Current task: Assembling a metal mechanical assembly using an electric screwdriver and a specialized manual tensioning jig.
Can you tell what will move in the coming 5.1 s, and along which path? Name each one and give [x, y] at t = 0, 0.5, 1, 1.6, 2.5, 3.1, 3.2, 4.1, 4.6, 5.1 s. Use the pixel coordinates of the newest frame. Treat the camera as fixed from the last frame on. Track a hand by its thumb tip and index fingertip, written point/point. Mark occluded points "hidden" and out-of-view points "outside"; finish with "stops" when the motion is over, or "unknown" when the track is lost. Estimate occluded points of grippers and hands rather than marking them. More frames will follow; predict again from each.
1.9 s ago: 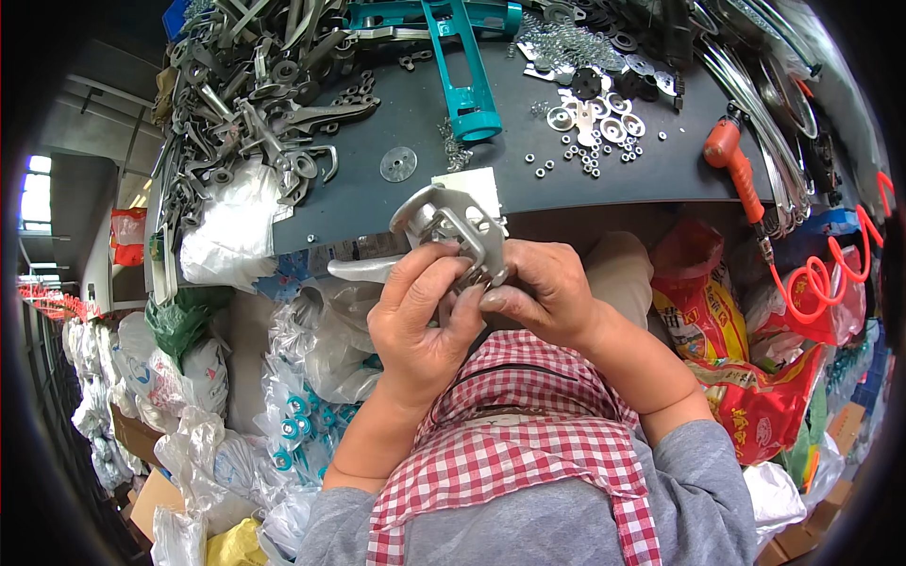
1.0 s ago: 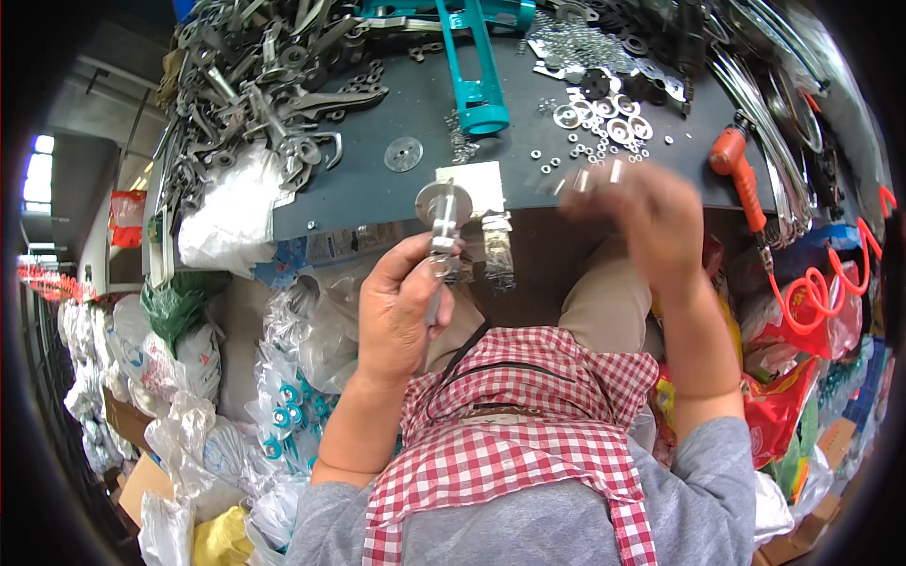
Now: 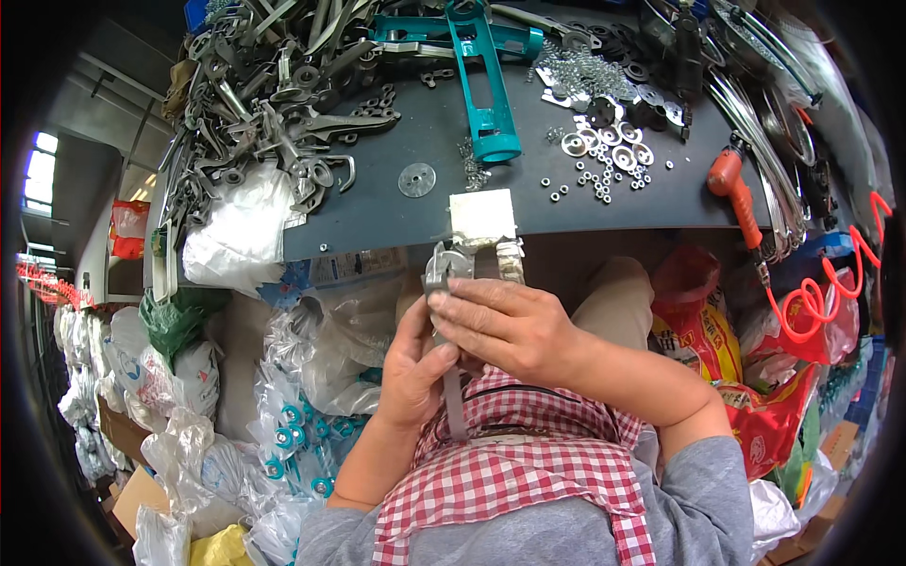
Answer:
metal caulking gun handle: [449, 276] [373, 323] [350, 313] [384, 273] [474, 324] [472, 338] [480, 336] [444, 267] [405, 247] [370, 227]
silver release lever plate: [437, 290] [388, 343] [380, 336] [425, 344] [502, 355] [495, 373] [502, 371] [462, 310] [443, 294] [404, 267]
small dark metal drive plate: hidden [403, 107] [416, 113] [404, 267] hidden hidden hidden hidden [410, 255] [372, 231]
long steel plunger rod: hidden hidden hidden hidden [775, 194] [763, 151] [768, 151] [545, 330] [536, 312] [498, 286]
left hand: [443, 342]/[434, 287] [379, 384]/[365, 325] [353, 363]/[342, 310] [378, 350]/[367, 273] [453, 398]/[446, 316] [475, 420]/[453, 327] [481, 420]/[461, 331] [479, 348]/[423, 259] [437, 324]/[397, 253] [403, 297]/[363, 230]
right hand: [473, 334]/[447, 314] [413, 117]/[401, 107] [410, 123]/[420, 118] [419, 262]/[426, 258] [788, 224]/[792, 221] [786, 197]/[790, 192] [797, 198]/[798, 189] [619, 380]/[611, 362] [607, 359]/[587, 331] [577, 335]/[547, 302]

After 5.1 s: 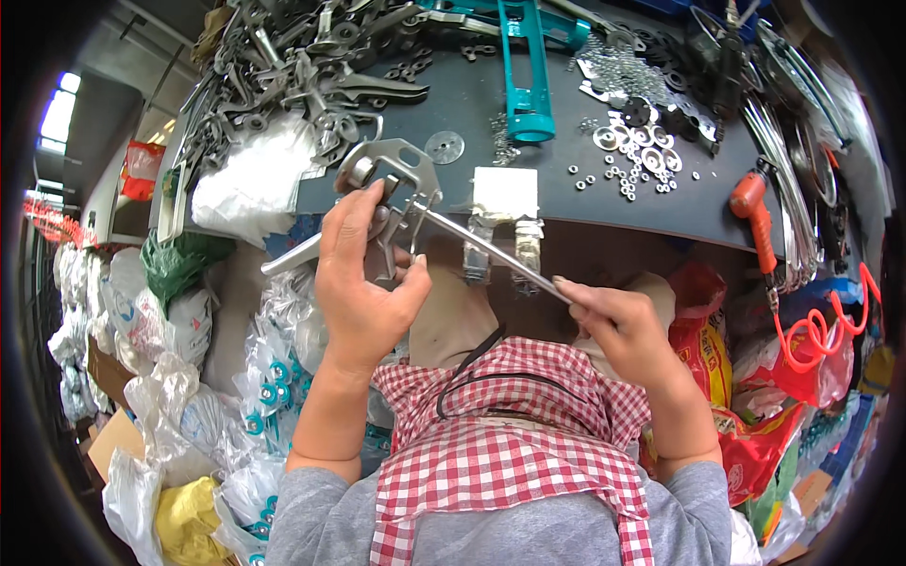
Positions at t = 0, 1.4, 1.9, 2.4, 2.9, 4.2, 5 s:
metal caulking gun handle: [389, 184] [466, 205] [457, 195] [431, 216] [487, 207] [536, 278] [479, 269]
silver release lever plate: [418, 229] [476, 264] [474, 248] [440, 269] hidden hidden hidden
long steel plunger rod: [510, 263] [548, 285] [515, 272] [495, 284] [525, 285] [516, 363] [491, 294]
small steel coil spring: hidden hidden hidden hidden [632, 48] [562, 245] [470, 253]
left hand: [412, 261]/[381, 186] [466, 292]/[458, 208] [446, 270]/[445, 195] [422, 285]/[422, 219] [454, 280]/[494, 226] [486, 330]/[534, 308] [504, 386]/[516, 343]
right hand: [583, 325]/[557, 286] [581, 329]/[568, 296] [547, 304]/[533, 269] [655, 82]/[661, 75] [648, 42]/[638, 22] [592, 281]/[564, 213] [494, 300]/[496, 294]

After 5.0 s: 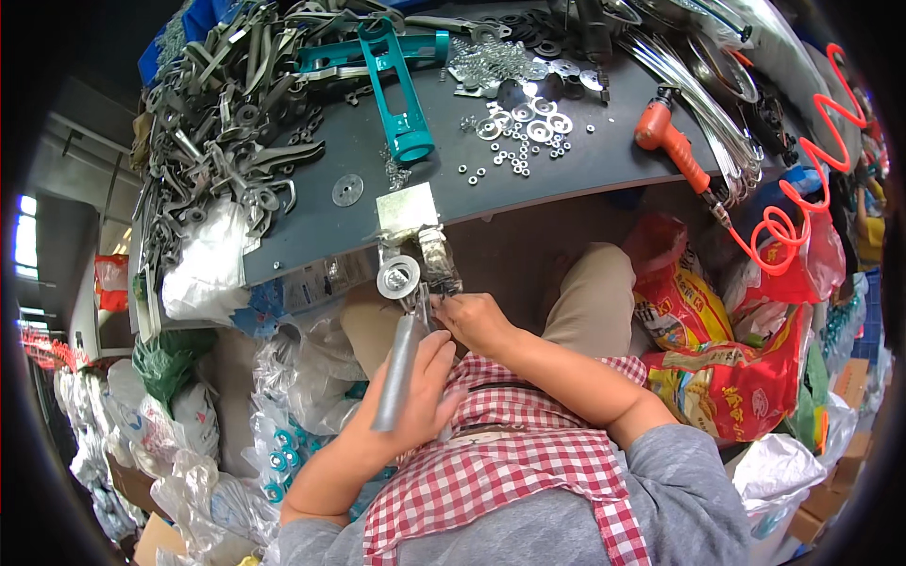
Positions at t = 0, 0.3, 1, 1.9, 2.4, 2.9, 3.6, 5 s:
metal caulking gun handle: [405, 286] [412, 270] [416, 281] [416, 281] [409, 304] [412, 302] [412, 309] [412, 325]
black ring washer: hidden hidden [557, 42] [416, 268] [416, 271] [416, 271] [416, 271] hidden
teal caulking gun barrel frame: [394, 91] [394, 91] [394, 91] [237, 230] [298, 199] [301, 209] [298, 207] [346, 192]
left hand: [459, 386]/[454, 342] [457, 347]/[450, 322] [356, 153]/[355, 146] [220, 227]/[241, 244] [321, 263]/[344, 238] [373, 275]/[330, 210] [431, 301]/[391, 245] [424, 297]/[393, 245]
right hand: [439, 312]/[440, 306] [475, 256]/[473, 250] [553, 49]/[559, 43] [420, 252]/[420, 243] [421, 311]/[415, 237] [421, 295]/[419, 234] [518, 85]/[504, 69] [442, 302]/[419, 270]

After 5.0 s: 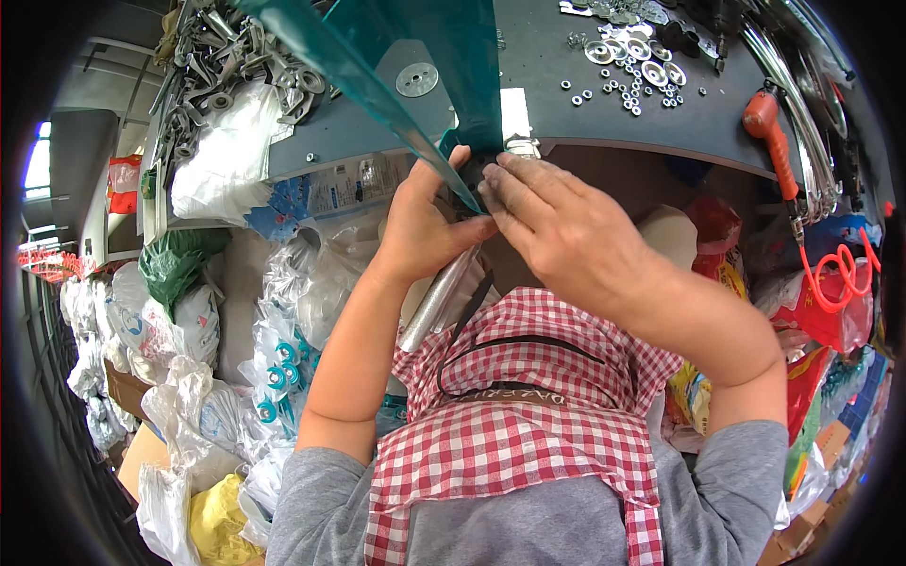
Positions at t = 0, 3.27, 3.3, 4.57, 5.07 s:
metal caulking gun handle: [466, 252] [473, 228] stops
teal caulking gun barrel frame: [418, 78] outside [270, 60] [338, 10] [393, 47]
orange pneumatic driver: [766, 126] [465, 64] [458, 73] [474, 58] [760, 83]
left hand: [488, 222]/[462, 153] [148, 185]/outside [173, 165]/outside [424, 40]/outside [498, 136]/[478, 36]
right hand: [522, 233]/[502, 188] [825, 429]/[830, 417] [833, 427]/[838, 415] [536, 120]/[485, 42] [780, 128]/[779, 90]

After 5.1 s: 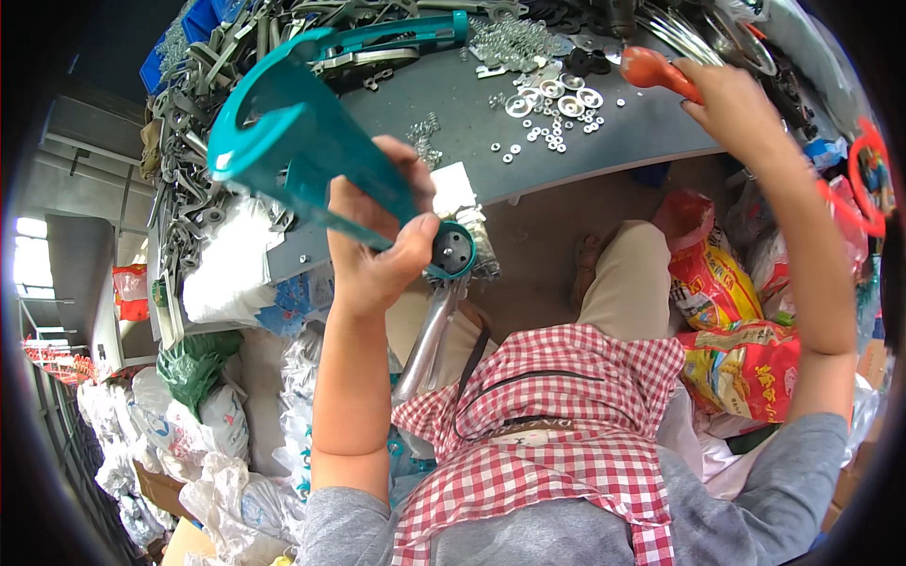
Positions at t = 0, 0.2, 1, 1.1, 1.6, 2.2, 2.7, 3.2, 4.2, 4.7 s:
metal caulking gun handle: [447, 290] [447, 290] [447, 290] [447, 290] [447, 290] [447, 290] [442, 296] [342, 315] [316, 307] [345, 320]
silver release lever plate: hidden hidden hidden hidden hidden hidden hidden [403, 349] [393, 352] [389, 369]
long steel plunger rod: hidden hidden hidden hidden hidden hidden hidden [491, 329] [464, 360] [486, 351]
small steel coil spring: hidden hidden hidden hidden hidden hidden hidden [334, 309] [299, 306] [324, 332]
teal caulking gun barrel frame: [340, 170] [334, 185] [325, 187] [324, 184] [324, 189] [349, 165] [308, 201] [135, 321] [115, 300] [119, 310]
orange pneumatic driver: [660, 72] [682, 90] [674, 110] stops
silver plunger disc: hidden hidden [581, 103] [582, 106] [570, 107] [522, 155] [426, 259] hidden hidden hidden
left hand: [430, 221]/[395, 148] [421, 243]/[402, 165] [412, 258]/[418, 173] [412, 258]/[419, 174] [409, 262]/[412, 171] [433, 247]/[420, 166] [393, 249]/[379, 163] unknown
right hand: [693, 105]/[681, 69] [695, 122]/[700, 92] [575, 97]/[579, 91] [574, 108]/[579, 102] [569, 121]/[569, 95] [465, 276]/[467, 263] [558, 227]/[553, 206] [601, 318]/[590, 300] [647, 315]/[634, 323] [582, 316]/[586, 330]

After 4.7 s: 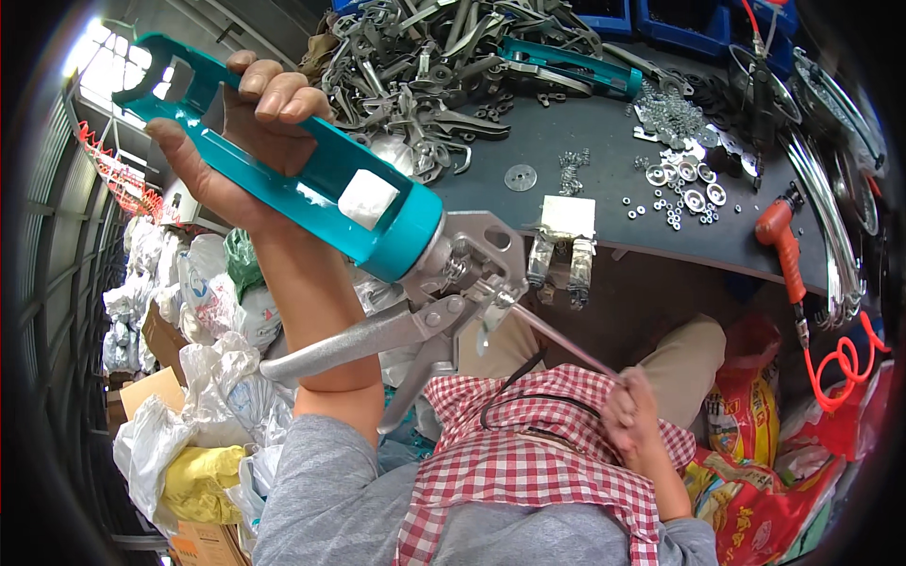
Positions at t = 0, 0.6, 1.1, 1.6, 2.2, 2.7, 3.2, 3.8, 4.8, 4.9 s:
metal caulking gun handle: [464, 272] [572, 355] [540, 326] [553, 298] [550, 295] [556, 291] [554, 287] [548, 288] stops
long steel plunger rod: [563, 342] [476, 205] [500, 221] [536, 214] [548, 184] [556, 161] [554, 176] [522, 176] [535, 172] [525, 175]
teal caulking gun barrel frame: [290, 163] [441, 168] [480, 198] [530, 194] [551, 179] [548, 163] [548, 166] [510, 157] [524, 151] [515, 156]
black disc nut with holes: hidden [556, 311] [573, 278] [566, 260] hidden hidden [565, 258] [568, 250] [566, 257] [560, 257]
silver plunger disc: hidden [351, 70] [375, 136] [509, 171] [570, 108] [558, 96] [545, 84] [474, 100] [501, 81] [491, 90]
black pneumatic screwdriver: [759, 102] [759, 102] [759, 102] [762, 100] outside outside [729, 9] [733, 157] [775, 166] [758, 160]
left hand: [144, 145]/[241, 58] [382, 159]/[487, 129] [521, 258]/[530, 188] [566, 236]/[560, 192] [577, 221]/[580, 184] [573, 206]/[574, 163] [569, 210]/[572, 163] [560, 217]/[560, 169] stops
right hand: [631, 373]/[628, 387] [610, 330]/[588, 334] [745, 184]/[752, 180] [753, 72]/[752, 75] unknown

